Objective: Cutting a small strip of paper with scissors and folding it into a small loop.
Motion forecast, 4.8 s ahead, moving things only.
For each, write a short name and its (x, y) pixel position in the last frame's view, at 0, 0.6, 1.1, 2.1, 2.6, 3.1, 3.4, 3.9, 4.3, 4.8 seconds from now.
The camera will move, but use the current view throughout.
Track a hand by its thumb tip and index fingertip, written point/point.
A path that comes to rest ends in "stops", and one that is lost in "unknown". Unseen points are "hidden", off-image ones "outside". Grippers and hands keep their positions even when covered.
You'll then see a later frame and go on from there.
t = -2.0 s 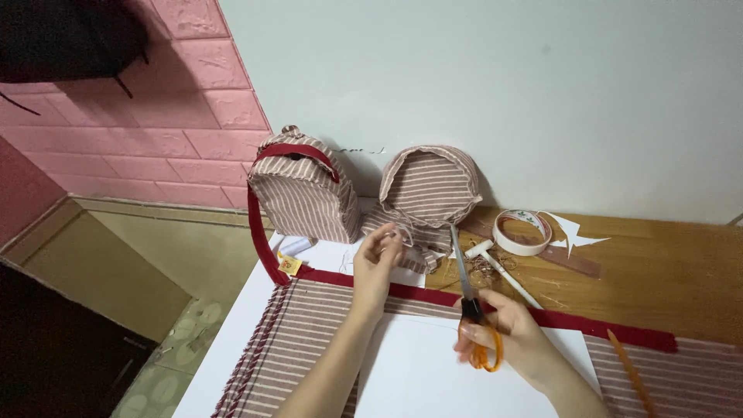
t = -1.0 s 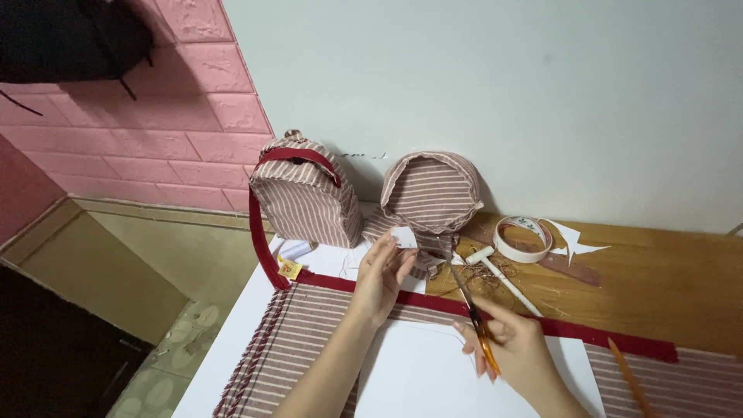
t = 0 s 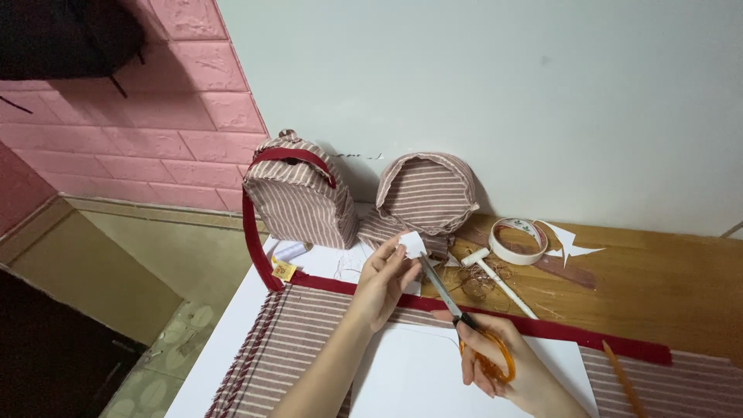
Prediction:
orange-handled scissors: (455, 312) (453, 311) (454, 312) (453, 314) (457, 321) (439, 324) (436, 334) (444, 349) stops
small folded white paper strip: (412, 245) (412, 246) (412, 245) (411, 246) (394, 236) (392, 237) (400, 241) (429, 261) (452, 278) (469, 302)
left hand: (404, 252)/(408, 232) (406, 253)/(408, 232) (404, 252)/(409, 232) (404, 252)/(407, 230) (386, 243)/(389, 223) (387, 242)/(387, 226) (398, 246)/(395, 227) (427, 265)/(427, 243) (450, 290)/(452, 262) (467, 307)/(467, 274)
right hand: (459, 323)/(431, 315) (460, 323)/(433, 323) (463, 321)/(433, 316) (459, 325)/(432, 316) (448, 348)/(448, 311) (461, 370)/(456, 318) (463, 364)/(446, 321) (463, 346)/(456, 332) (468, 332)/(464, 311) (462, 332)/(471, 282)

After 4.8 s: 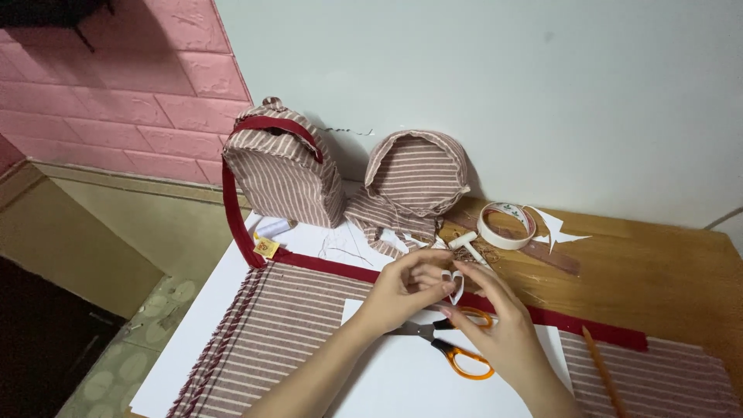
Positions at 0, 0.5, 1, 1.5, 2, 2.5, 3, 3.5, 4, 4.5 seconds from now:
left hand: (451, 291)/(454, 257) (451, 289)/(459, 260) (449, 283)/(451, 261) (443, 276)/(447, 262) (445, 278)/(448, 260) (451, 284)/(447, 256) (451, 282)/(452, 259) (453, 286)/(451, 261) stops
right hand: (446, 315)/(457, 265) (452, 312)/(452, 275) (454, 305)/(456, 270) (465, 288)/(467, 256) (464, 286)/(462, 265) (458, 285)/(463, 268) (460, 284)/(464, 271) stops

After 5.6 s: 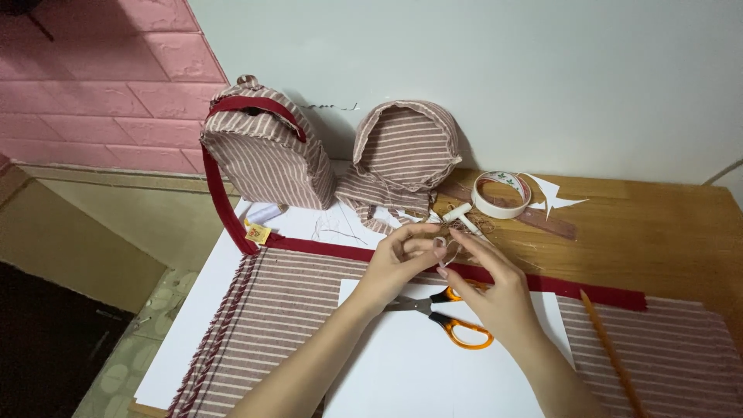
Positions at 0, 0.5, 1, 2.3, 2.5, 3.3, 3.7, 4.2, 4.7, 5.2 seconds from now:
left hand: (448, 254)/(441, 225) (447, 255)/(440, 226) (446, 254)/(435, 223) (444, 259)/(429, 221) (444, 260)/(429, 223) (444, 260)/(429, 229) (443, 257)/(424, 226) (441, 253)/(436, 223) (445, 258)/(448, 234) (447, 261)/(450, 236)
right hand: (445, 272)/(452, 231) (446, 274)/(452, 234) (442, 275)/(460, 227) (438, 276)/(449, 233) (438, 277)/(447, 235) (433, 282)/(444, 234) (436, 275)/(451, 234) (443, 269)/(442, 247) stops

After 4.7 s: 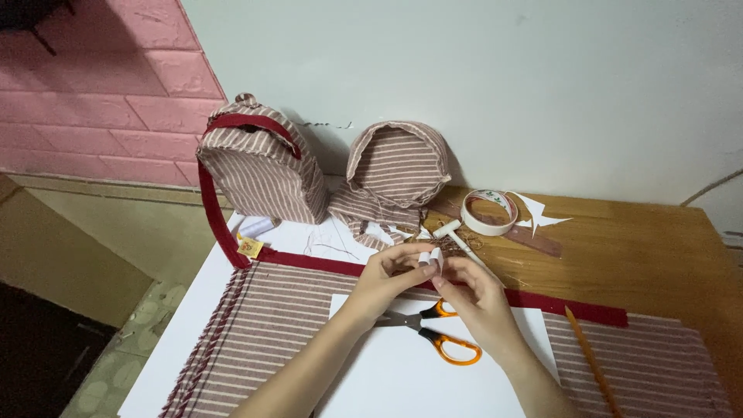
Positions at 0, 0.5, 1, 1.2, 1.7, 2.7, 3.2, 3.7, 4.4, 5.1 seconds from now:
small folded white paper strip: (432, 260) (433, 263) (443, 260) (450, 257) (435, 261) (430, 261) (433, 263) stops
right hand: (436, 281)/(434, 264) (435, 281)/(433, 265) (447, 274)/(443, 258) (454, 268)/(445, 253) (437, 279)/(434, 263) (435, 282)/(440, 261) (433, 282)/(431, 266) (435, 279)/(432, 264) (440, 274)/(432, 258) (435, 281)/(431, 262)

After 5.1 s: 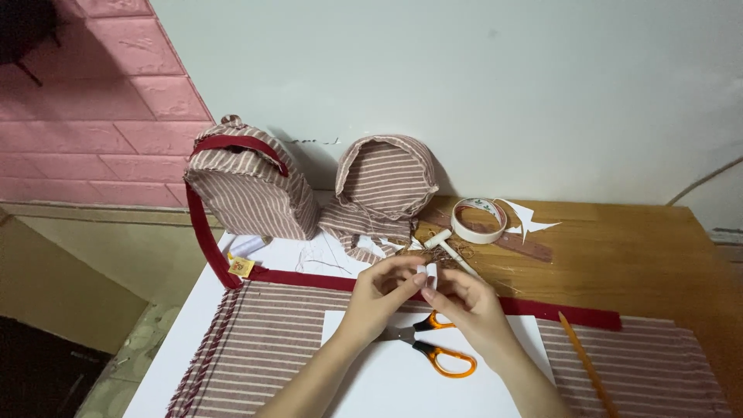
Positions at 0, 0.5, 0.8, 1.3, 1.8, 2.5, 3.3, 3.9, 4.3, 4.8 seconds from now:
small folded white paper strip: (427, 275) (437, 270) (441, 269) (435, 273) (433, 277) (430, 280) (423, 270) stops
left hand: (423, 279)/(427, 263) (416, 273)/(421, 251) (433, 289)/(431, 256) (437, 297)/(433, 261) (435, 297)/(434, 262) (434, 296)/(433, 268) (425, 286)/(421, 247) (423, 282)/(427, 253) stops
right hand: (425, 293)/(420, 273) (440, 279)/(431, 271) (444, 277)/(433, 263) (435, 284)/(424, 273) (432, 287)/(423, 280) (436, 284)/(419, 276) (446, 279)/(435, 262) (438, 282)/(436, 254) (433, 287)/(442, 260) (434, 291)/(442, 269)

